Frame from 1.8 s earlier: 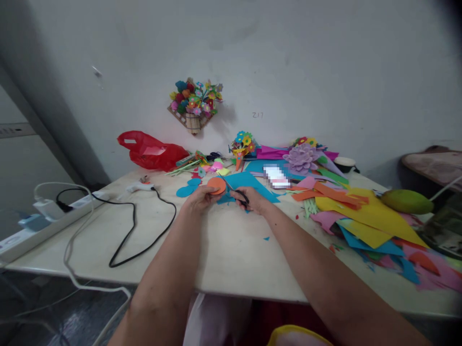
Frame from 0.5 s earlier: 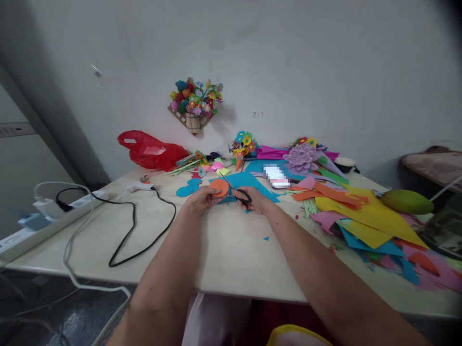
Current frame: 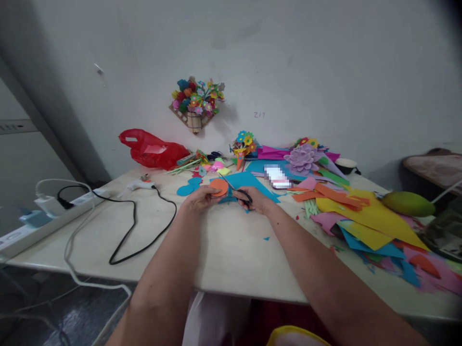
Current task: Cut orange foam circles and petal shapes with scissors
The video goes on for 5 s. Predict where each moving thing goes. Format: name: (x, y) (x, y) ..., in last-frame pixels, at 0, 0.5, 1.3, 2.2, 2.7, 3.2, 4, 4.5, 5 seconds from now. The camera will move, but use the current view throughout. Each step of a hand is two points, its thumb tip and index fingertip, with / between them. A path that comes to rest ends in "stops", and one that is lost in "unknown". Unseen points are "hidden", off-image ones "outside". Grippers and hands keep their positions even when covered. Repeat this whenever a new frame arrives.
orange foam circle: (219, 187) (218, 189) (222, 190) (233, 190) (224, 183) (211, 178) (222, 183) stops
black-handled scissors: (238, 193) (238, 194) (253, 178) (246, 180) (247, 180) (243, 192) stops
small blue foam cutout: (227, 197) (226, 197) (225, 200) (235, 200) (225, 196) (218, 177) (228, 192) hidden hidden
left hand: (220, 192)/(223, 185) (220, 193)/(222, 187) (226, 193)/(225, 190) (238, 190)/(233, 189) (228, 182)/(224, 180) (214, 176)/(211, 176) (225, 182)/(220, 178) stops
right hand: (229, 193)/(236, 197) (229, 194)/(238, 198) (239, 181)/(248, 180) (232, 183)/(242, 178) (230, 179)/(243, 180) (233, 190)/(239, 198) (230, 187)/(237, 195) stops

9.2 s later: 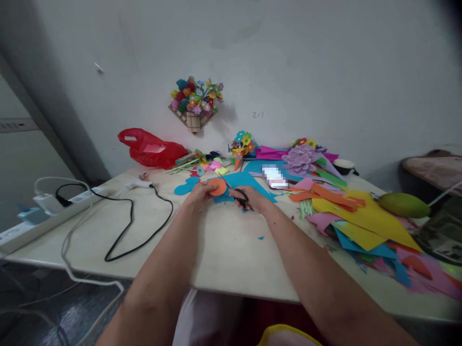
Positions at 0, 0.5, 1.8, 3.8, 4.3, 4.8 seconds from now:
orange foam circle: (217, 186) (217, 188) (216, 187) (186, 175) (213, 188) (214, 187)
black-handled scissors: (235, 192) (235, 192) (235, 193) (236, 186) (238, 186) (248, 184)
left hand: (220, 186)/(215, 184) (220, 186)/(216, 184) (219, 186)/(216, 184) (189, 173)/(192, 173) (214, 186)/(210, 184) (217, 184)/(213, 181)
right hand: (225, 191)/(231, 197) (225, 192)/(232, 196) (222, 191)/(234, 197) (233, 194)/(237, 187) (238, 192)/(241, 187) (243, 184)/(250, 186)

